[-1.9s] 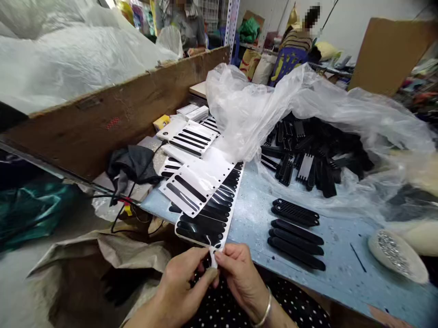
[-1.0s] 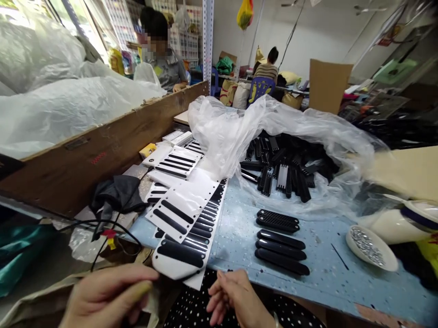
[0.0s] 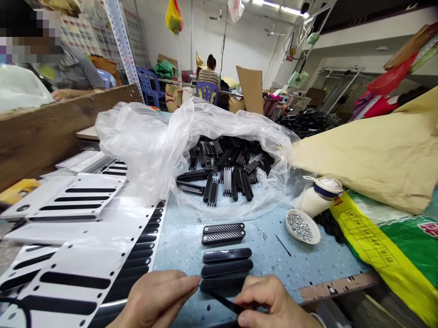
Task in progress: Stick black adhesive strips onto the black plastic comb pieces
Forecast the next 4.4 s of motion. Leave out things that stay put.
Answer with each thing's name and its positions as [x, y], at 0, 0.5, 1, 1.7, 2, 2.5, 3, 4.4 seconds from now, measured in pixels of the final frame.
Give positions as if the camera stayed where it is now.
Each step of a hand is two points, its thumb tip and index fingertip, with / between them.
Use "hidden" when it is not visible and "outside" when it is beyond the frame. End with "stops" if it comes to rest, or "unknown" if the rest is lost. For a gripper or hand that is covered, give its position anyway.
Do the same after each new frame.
black adhesive strip: [222, 300] [248, 240] [236, 229] [224, 236] stops
left hand: [188, 290]/[206, 283] [195, 246]/[195, 242] [205, 238]/[207, 238] [201, 243]/[206, 240] [202, 243]/[207, 241] [202, 244]/[207, 242] [201, 244]/[208, 242] [202, 241]/[209, 240]
right hand: [238, 320]/[230, 313] [262, 250]/[257, 251] [251, 234]/[245, 233] [245, 237]/[237, 237] [243, 238]/[235, 238] [241, 239]/[234, 240] [239, 238]/[233, 240] [237, 238]/[233, 235]

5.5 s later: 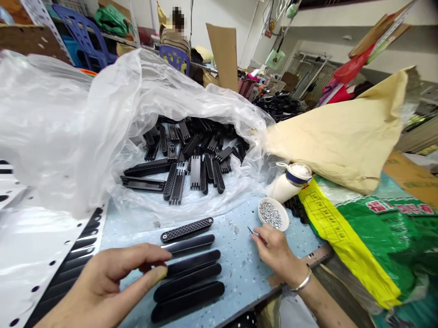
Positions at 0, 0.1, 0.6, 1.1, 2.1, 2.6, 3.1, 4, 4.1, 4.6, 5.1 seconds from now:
black adhesive strip: [190, 243] [190, 243] [190, 243] [190, 243] [190, 243] [190, 243] [208, 238] [208, 239] [208, 240] [195, 246] [197, 245]
thin black pick tool: [253, 233] [253, 233] [251, 233] [238, 236] [218, 243] [216, 242] [220, 242] hidden hidden hidden hidden
left hand: [164, 266]/[173, 257] [173, 259]/[182, 254] [205, 242]/[215, 240] [202, 244]/[211, 244] [203, 245]/[211, 252] [203, 245]/[212, 250] [202, 246]/[213, 243] [205, 243]/[211, 247] [204, 245]/[212, 246] [179, 254]/[185, 267] [180, 254]/[185, 268]
right hand: [255, 233]/[252, 236] [258, 234]/[256, 237] [262, 243]/[255, 245] [246, 243]/[242, 245] [228, 245]/[225, 258] [227, 253]/[221, 262] [223, 242]/[221, 254] [218, 236]/[218, 244] [213, 236]/[215, 244] [212, 241]/[214, 248] [217, 237]/[220, 245]

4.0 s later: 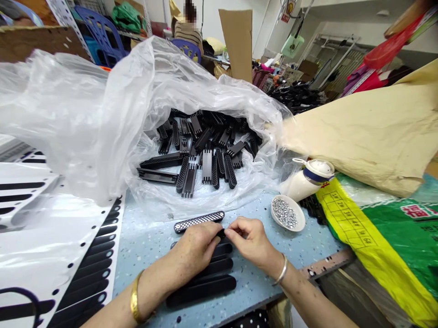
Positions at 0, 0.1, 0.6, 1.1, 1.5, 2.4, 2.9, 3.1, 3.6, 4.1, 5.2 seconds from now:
black adhesive strip: [220, 233] [221, 233] [209, 238] [211, 238] [210, 238] [211, 239] [212, 239] [212, 240] [213, 240] [206, 242] [206, 242]
black plastic comb piece: [200, 240] [201, 240] [202, 242] [202, 242] [203, 242] [203, 243] [203, 243] [204, 244] [204, 244] [204, 244] [203, 248]
left hand: [217, 237]/[222, 241] [215, 238]/[224, 240] [192, 245]/[197, 258] [192, 245]/[198, 259] [192, 245]/[198, 258] [192, 245]/[199, 258] [192, 245]/[193, 263] [192, 246]/[195, 261] [192, 245]/[199, 257] [193, 246]/[198, 258] [99, 312]/[116, 287]
right hand: [230, 231]/[229, 239] [225, 231]/[227, 238] [224, 235]/[226, 243] [229, 232]/[231, 240] [228, 234]/[231, 241] [229, 236]/[233, 244] [230, 236]/[232, 244] [230, 237]/[232, 245] [230, 238]/[234, 246] [235, 230]/[236, 239] [224, 239]/[222, 251]

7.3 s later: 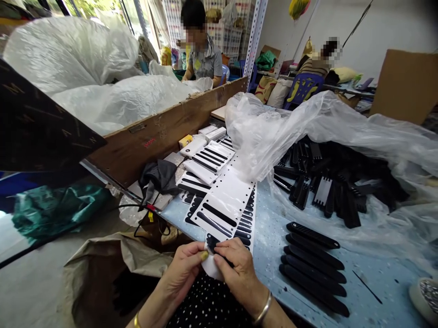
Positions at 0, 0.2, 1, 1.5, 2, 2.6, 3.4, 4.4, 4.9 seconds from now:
black adhesive strip: [213, 244] [213, 243] [319, 284] [361, 267] [358, 243] [331, 221] [324, 216] [326, 215] [329, 215]
white backing sheet full of black strips: [240, 230] [240, 229] [233, 212] stops
black plastic comb piece: [313, 235] [313, 235] [313, 235] [313, 235] [313, 235] [308, 228] [309, 226] [313, 223] [318, 221]
left hand: [212, 253]/[213, 251] [212, 254]/[212, 253] [247, 266]/[242, 262] [317, 248]/[303, 257] [297, 223]/[291, 230] [294, 220]/[292, 217] [295, 220]/[295, 218] [294, 218]/[298, 218] [294, 219]/[299, 219]
right hand: [218, 255]/[211, 252] [221, 251]/[213, 255] [301, 279]/[297, 275] [356, 293]/[349, 277] [350, 255]/[343, 250] [336, 236]/[329, 230] [329, 232]/[322, 229] [326, 230]/[320, 231] [325, 229]/[320, 229]

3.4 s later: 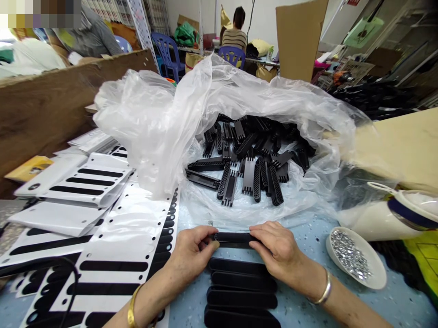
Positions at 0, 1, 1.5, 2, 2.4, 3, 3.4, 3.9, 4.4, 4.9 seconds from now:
black adhesive strip: [238, 266] [238, 266] [238, 266] [238, 266] [238, 266] [238, 266] [238, 266] [250, 268] [237, 264] hidden
black adhesive strip: [233, 237] [233, 236] [236, 235] [236, 237] [241, 237] [255, 240] [255, 240] [257, 268] [247, 272] [246, 285]
black plastic comb piece: [233, 241] [232, 240] [234, 240] [235, 240] [240, 240] [255, 243] [255, 243] [255, 268] [243, 267] [241, 284]
black plastic comb piece: [238, 268] [238, 268] [238, 268] [238, 268] [238, 268] [238, 268] [238, 268] [247, 269] [237, 268] [239, 292]
black plastic comb piece: [242, 281] [242, 281] [242, 281] [242, 281] [242, 281] [242, 281] [242, 281] [246, 281] [238, 279] [239, 302]
black plastic comb piece: [242, 298] [242, 298] [242, 298] [242, 298] [242, 298] [242, 298] [242, 298] [244, 294] [238, 292] [239, 314]
black plastic comb piece: [242, 318] [242, 318] [242, 318] [242, 318] [242, 318] [242, 318] [242, 318] [249, 319] [240, 317] outside
left hand: [216, 241]/[220, 233] [214, 239]/[221, 234] [215, 240]/[223, 234] [216, 240]/[222, 234] [214, 244]/[229, 235] [232, 265]/[244, 241] [234, 264]/[244, 241] [230, 297]/[247, 257] [199, 305]/[221, 246] [207, 318]/[209, 253]
right hand: [253, 239]/[246, 237] [249, 239]/[245, 241] [247, 240]/[244, 239] [251, 243]/[244, 242] [249, 243]/[245, 243] [249, 244]/[245, 240] [270, 233]/[266, 230] [262, 253]/[262, 255] outside/[260, 268] outside/[260, 275]

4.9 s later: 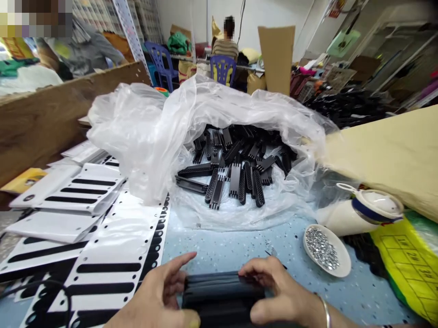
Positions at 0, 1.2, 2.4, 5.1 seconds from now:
white backing sheet with a few black strips: [122, 244] [122, 244] [122, 244] [77, 203]
black plastic comb piece: [220, 279] [215, 222] [215, 223] [208, 252]
black plastic comb piece: [222, 287] [211, 236] [212, 235] [208, 265]
black plastic comb piece: [222, 296] [210, 246] [212, 244] [207, 277]
black plastic comb piece: [222, 308] [219, 262] [211, 254] [208, 290]
black plastic comb piece: [223, 320] [218, 282] [212, 283] [212, 283]
left hand: [191, 311]/[196, 255] [198, 261]/[194, 261] [191, 233]/[193, 221] [43, 231]/[56, 211]
right hand: [249, 318]/[242, 271] [241, 298]/[236, 264] [236, 229]/[231, 227] unknown

